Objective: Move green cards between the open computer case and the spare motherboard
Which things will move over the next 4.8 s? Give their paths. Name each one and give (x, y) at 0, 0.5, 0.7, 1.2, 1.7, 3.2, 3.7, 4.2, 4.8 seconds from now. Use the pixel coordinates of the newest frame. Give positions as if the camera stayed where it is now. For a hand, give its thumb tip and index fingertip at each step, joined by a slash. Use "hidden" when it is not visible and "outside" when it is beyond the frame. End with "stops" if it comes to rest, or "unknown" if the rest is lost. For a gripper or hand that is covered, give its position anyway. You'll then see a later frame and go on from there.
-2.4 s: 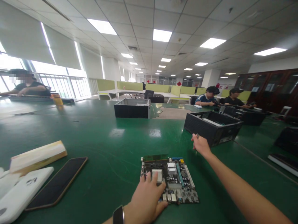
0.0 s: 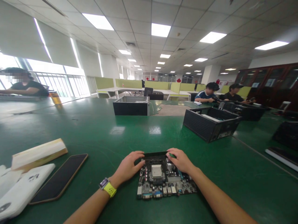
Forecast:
open black computer case with blue fan: (211, 124) (211, 124) (211, 124) (211, 123) (210, 125) (173, 167) stops
spare motherboard: (165, 179) (167, 174) (166, 173) (145, 152) (105, 133) (109, 133) stops
green RAM stick: (156, 155) (185, 140) (202, 122) hidden hidden (175, 120) (169, 144) stops
left hand: (143, 161)/(145, 158) (182, 207)/(182, 183) (189, 207)/(186, 192) (157, 160)/(157, 161) (115, 137)/(116, 136) (165, 151)/(164, 148) (159, 158)/(157, 153) (159, 157)/(157, 153) (156, 157)/(156, 153)
right hand: (168, 155)/(166, 157) (183, 138)/(181, 142) (200, 122)/(202, 126) (211, 118)/(213, 119) (209, 119)/(211, 121) (168, 122)/(165, 133) (177, 147)/(175, 146) stops

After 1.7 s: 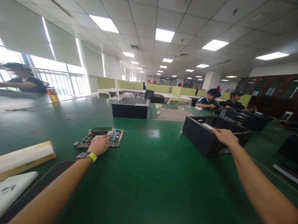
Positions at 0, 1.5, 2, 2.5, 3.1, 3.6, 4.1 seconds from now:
open black computer case with blue fan: (215, 135) (174, 185) stops
green RAM stick: hidden (181, 132) (169, 155) stops
left hand: (111, 143)/(112, 142) (165, 163)/(164, 161) (158, 172)/(156, 166) (157, 171)/(155, 165) (155, 171)/(155, 166) (158, 170)/(155, 166) (157, 169)/(155, 165)
right hand: (214, 129)/(215, 131) (172, 135)/(167, 148) (178, 159)/(176, 157) (178, 159)/(176, 156) (178, 161)/(176, 156) (179, 157)/(176, 154) (180, 158)/(177, 156)

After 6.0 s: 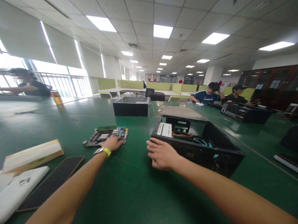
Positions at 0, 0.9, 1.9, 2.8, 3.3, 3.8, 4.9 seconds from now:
open black computer case with blue fan: (197, 144) (225, 128) stops
spare motherboard: (107, 138) (169, 176) (171, 182) (171, 182) (171, 182) (173, 181) (108, 134)
green RAM stick: (107, 128) (107, 128) (107, 128) (161, 157) (167, 156) (200, 133) (165, 153)
left hand: (123, 139)/(120, 138) (193, 204)/(187, 189) (150, 158)/(154, 145) (148, 157)/(151, 156) (163, 159)/(163, 149) (194, 212)/(191, 204) (119, 138)/(120, 135)
right hand: (151, 163)/(150, 156) (204, 140)/(204, 139) (177, 153)/(172, 149) (174, 158)/(171, 157) (176, 151)/(178, 155) (196, 133)/(194, 137) (173, 155)/(173, 158)

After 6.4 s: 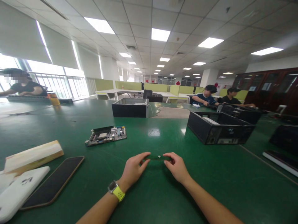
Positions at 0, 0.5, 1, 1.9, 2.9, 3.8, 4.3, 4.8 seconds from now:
green RAM stick: (157, 157) (156, 158) (156, 158) (158, 149) (157, 149) (157, 151) stops
left hand: (149, 161)/(151, 155) (147, 160)/(146, 160) (146, 159)/(144, 160) (150, 165)/(149, 147) (150, 165)/(148, 146) (148, 163)/(149, 149) (148, 163)/(149, 149) (147, 160)/(149, 153)
right hand: (167, 162)/(164, 157) (166, 159)/(164, 159) (166, 159)/(164, 158) (167, 157)/(168, 144) (167, 157)/(166, 146) (168, 156)/(166, 151) stops

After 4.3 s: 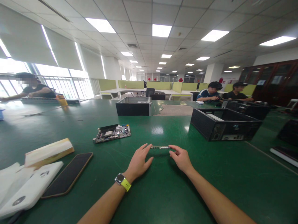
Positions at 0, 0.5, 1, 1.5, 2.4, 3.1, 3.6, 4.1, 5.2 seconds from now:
green RAM stick: (160, 147) (160, 148) (161, 150) (160, 149) (156, 146) (150, 145) (154, 151) (154, 147) (153, 145)
left hand: (151, 158)/(152, 145) (150, 155)/(152, 148) (151, 154)/(151, 155) (150, 153)/(150, 151) (150, 155)/(150, 153) (146, 148)/(145, 146) (147, 149)/(147, 150) (144, 147)/(142, 148) (145, 148)/(143, 149)
right hand: (171, 152)/(169, 147) (171, 152)/(169, 146) (170, 152)/(168, 147) (171, 151)/(169, 146) (171, 154)/(169, 142) (169, 155)/(166, 148) (169, 156)/(165, 150) (169, 156)/(165, 152) (167, 156)/(164, 157)

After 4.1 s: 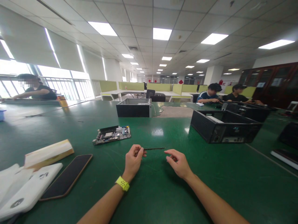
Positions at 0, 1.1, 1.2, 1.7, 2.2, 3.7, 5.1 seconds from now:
green RAM stick: (154, 149) (153, 147) (152, 147) (147, 145) (146, 144) (147, 153) (147, 153)
right hand: (168, 158)/(164, 154) (167, 158)/(164, 159) stops

